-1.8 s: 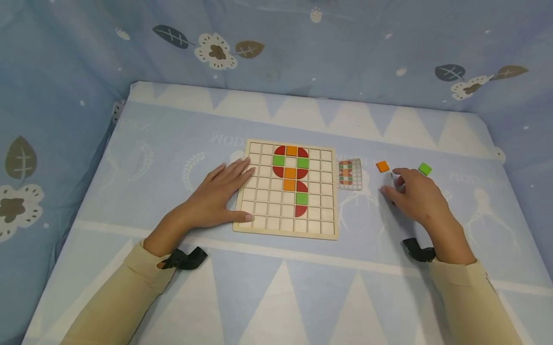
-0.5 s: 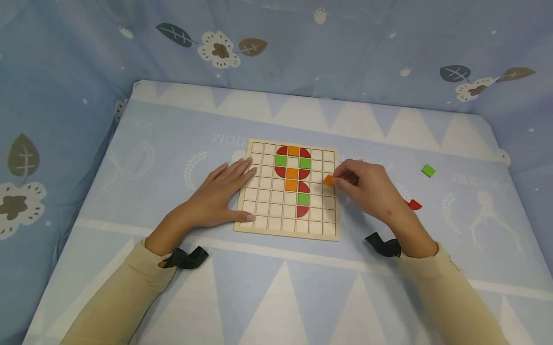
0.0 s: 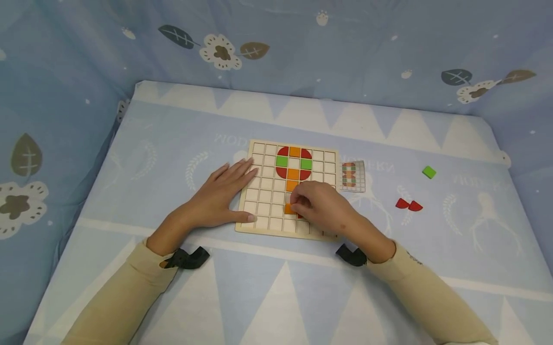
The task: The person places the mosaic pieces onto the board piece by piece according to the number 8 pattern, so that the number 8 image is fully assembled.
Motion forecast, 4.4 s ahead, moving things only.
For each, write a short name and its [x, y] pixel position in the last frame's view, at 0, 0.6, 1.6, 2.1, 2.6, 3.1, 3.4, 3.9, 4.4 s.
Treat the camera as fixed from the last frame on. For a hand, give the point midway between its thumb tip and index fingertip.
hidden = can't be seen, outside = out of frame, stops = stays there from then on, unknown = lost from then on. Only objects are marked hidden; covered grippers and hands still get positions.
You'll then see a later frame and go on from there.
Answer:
red quarter-circle tile: [402, 204] [402, 204] [402, 204] [402, 204] [402, 204] [402, 204] [398, 203] [393, 201] [324, 195]
right hand: [290, 207] [290, 210] [310, 205] [383, 194] [417, 184] [401, 201] [395, 207] [392, 206] [327, 201]

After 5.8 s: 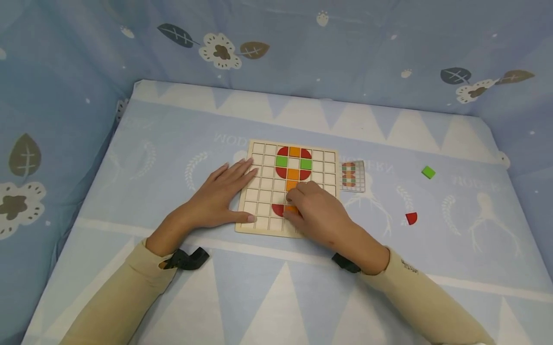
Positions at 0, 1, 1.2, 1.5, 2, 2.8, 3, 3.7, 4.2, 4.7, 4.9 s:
green square tile: [429, 172] [428, 172] [428, 171] [423, 175] [378, 176] [279, 193] [278, 197] stops
right hand: [286, 210] [425, 172] [430, 173] [427, 178] [381, 174] [277, 190] [276, 193] [320, 187] [399, 207] [408, 224] [404, 222]

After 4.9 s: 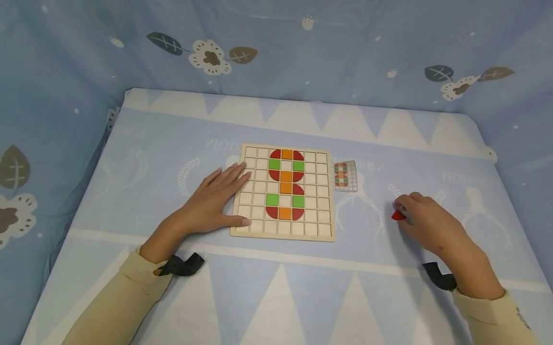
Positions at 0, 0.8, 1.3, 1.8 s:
red quarter-circle tile: [398, 216] [389, 220] [319, 183] hidden
right hand: [396, 218] [387, 218] [320, 184] unknown

